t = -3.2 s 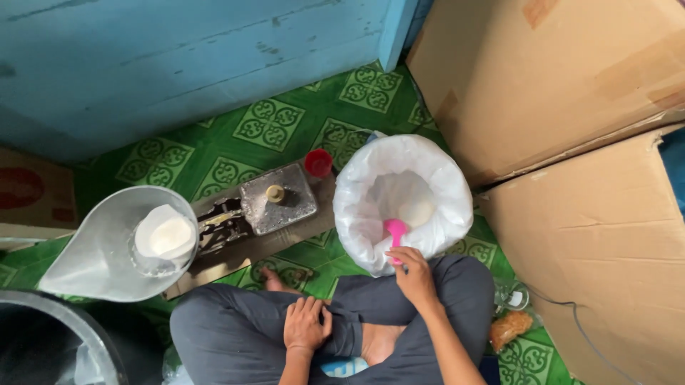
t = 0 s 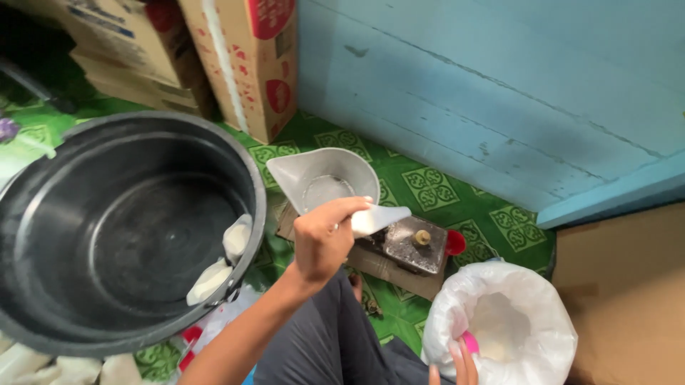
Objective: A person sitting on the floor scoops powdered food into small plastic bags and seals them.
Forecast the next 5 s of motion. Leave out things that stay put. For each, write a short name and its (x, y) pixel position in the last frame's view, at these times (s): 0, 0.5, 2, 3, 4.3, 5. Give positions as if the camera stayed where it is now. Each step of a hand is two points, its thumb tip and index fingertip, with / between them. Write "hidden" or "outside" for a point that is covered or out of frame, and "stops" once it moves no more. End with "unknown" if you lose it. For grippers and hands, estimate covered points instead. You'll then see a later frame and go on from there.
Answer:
small plastic bag of white powder: (370, 220) (348, 326) outside (347, 356) (144, 286) (310, 303)
pink plastic spoon: (468, 343) (428, 384) (496, 353) (548, 362) hidden (518, 357)
left hand: (349, 210)/(366, 206) (309, 347)/(316, 335) outside (342, 372)/(361, 365) (92, 274)/(96, 285) (277, 310)/(286, 313)
right hand: (429, 358)/(447, 339) (353, 338)/(361, 315) (493, 372)/(491, 362) (557, 379)/(557, 371) unknown

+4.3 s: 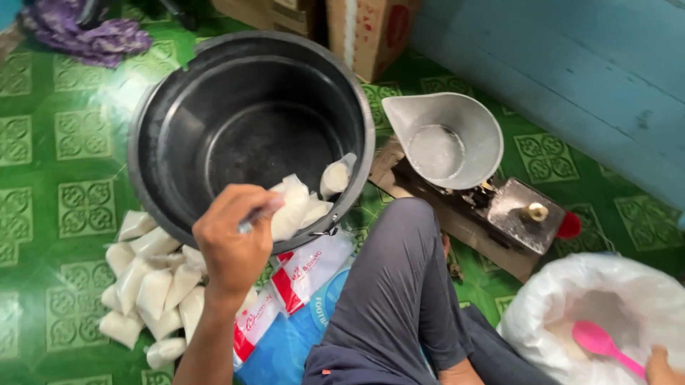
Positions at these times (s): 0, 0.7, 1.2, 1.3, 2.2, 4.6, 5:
small plastic bag of white powder: (285, 211) (439, 278) (435, 269) (454, 271) (535, 354) (553, 346) (557, 337)
left hand: (282, 192)/(284, 204) (428, 266)/(443, 272) (427, 258)/(429, 250) (424, 279)/(424, 238) (533, 368)/(534, 345) outside/(601, 309) (555, 382)/(569, 336)

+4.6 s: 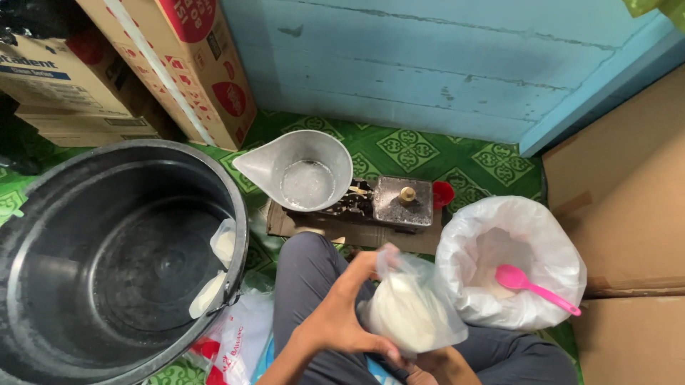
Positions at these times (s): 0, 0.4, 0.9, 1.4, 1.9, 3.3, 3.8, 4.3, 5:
small plastic bag of white powder: (412, 308) (387, 303) (382, 299) (371, 309) (400, 329) (295, 274) (297, 266) (331, 271) (325, 276)
left hand: (396, 359)/(396, 265) (396, 343)/(397, 296) (397, 329)/(390, 286) (395, 332)/(386, 298) (407, 356)/(401, 313) (289, 260)/(289, 261) (309, 276)/(308, 242) (323, 278)/(317, 254) (314, 275)/(311, 266)
right hand: (389, 379)/(376, 353) (403, 283)/(389, 267) (435, 283)/(440, 279) (368, 287)/(404, 272) (406, 276)/(439, 292) (321, 263)/(324, 258) (324, 250)/(324, 254) (328, 251)/(331, 258) (313, 296)/(321, 243)

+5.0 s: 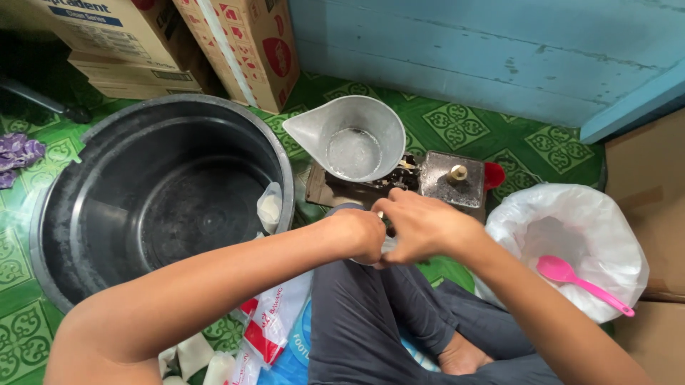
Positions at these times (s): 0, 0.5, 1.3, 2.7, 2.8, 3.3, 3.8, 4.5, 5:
small plastic bag of white powder: (383, 250) (379, 254) (375, 257) (392, 290) (390, 289) (381, 267) (380, 267) (381, 272) (395, 307)
left hand: (370, 249)/(365, 239) (361, 243)/(357, 243) (372, 257)/(359, 246) (375, 290)/(364, 288) (370, 284)/(364, 287) (358, 265)/(361, 262) (367, 266)/(360, 262) (358, 280)/(352, 272) (390, 293)/(367, 315)
right hand: (377, 269)/(383, 217) (392, 247)/(398, 240) (385, 252)/(395, 250) (424, 290)/(425, 287) (418, 287)/(422, 287) (393, 270)/(397, 256) (391, 267)/(385, 257) (401, 273)/(411, 278) (403, 294)/(435, 316)

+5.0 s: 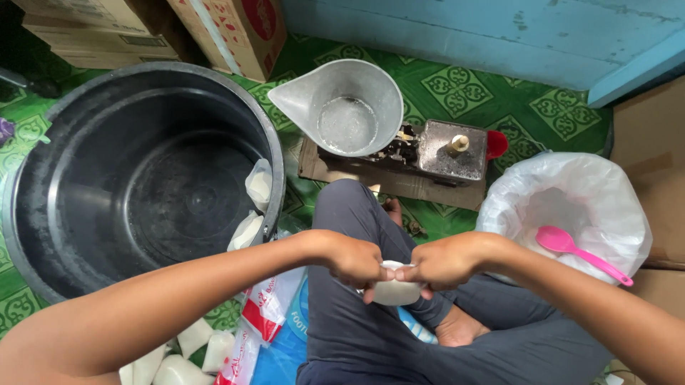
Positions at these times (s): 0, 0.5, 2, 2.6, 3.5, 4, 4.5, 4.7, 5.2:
small plastic bag of white powder: (394, 286) (407, 287) (463, 285) (459, 287) (482, 260) (541, 292) outside (634, 363) (542, 291)
left hand: (388, 271)/(365, 294) (405, 275)/(386, 288) (462, 288)/(463, 310) (459, 291)/(463, 310) (487, 274)/(467, 279) (513, 312)/(529, 306) (561, 337)/(561, 330) (559, 334)/(565, 331) (511, 283)/(478, 277)
right hand: (402, 272)/(436, 294) (416, 271)/(450, 284) (475, 294)/(473, 311) (471, 292)/(467, 311) (473, 292)/(476, 292) (492, 307)/(495, 311) (619, 327)/(605, 326) (597, 300)/(602, 315) (585, 258)/(581, 261)

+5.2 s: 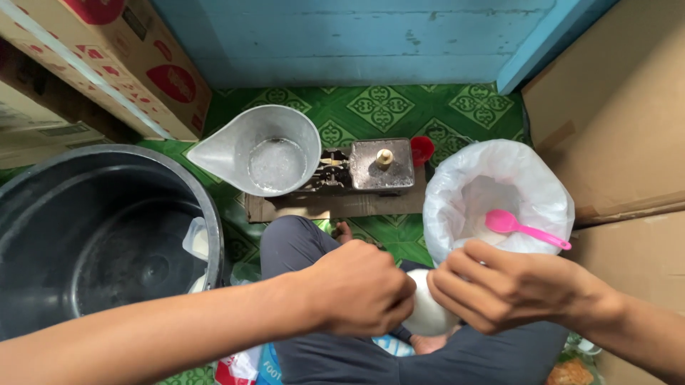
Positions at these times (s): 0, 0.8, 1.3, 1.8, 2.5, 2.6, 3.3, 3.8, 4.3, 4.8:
small plastic bag of white powder: (428, 305) (427, 330) (388, 222) (451, 325) (298, 266) (294, 265) (295, 260) (289, 265) (288, 266) (293, 271)
left hand: (404, 303)/(379, 303) (414, 316)/(401, 323) (424, 260)/(406, 263) (397, 308)/(368, 322) (287, 255)/(292, 276) (278, 256)/(287, 278) (267, 253)/(285, 278) (267, 255)/(291, 268) (281, 262)/(285, 257) (293, 266)/(268, 241)
right hand: (452, 266)/(449, 270) (454, 327)/(465, 331) (420, 273)/(426, 285) (382, 280)/(383, 264) (313, 240)/(326, 264) (311, 240)/(324, 267) (320, 231)/(330, 262) (317, 238)/(319, 267) (312, 262)/(296, 259) (305, 261)/(311, 239)

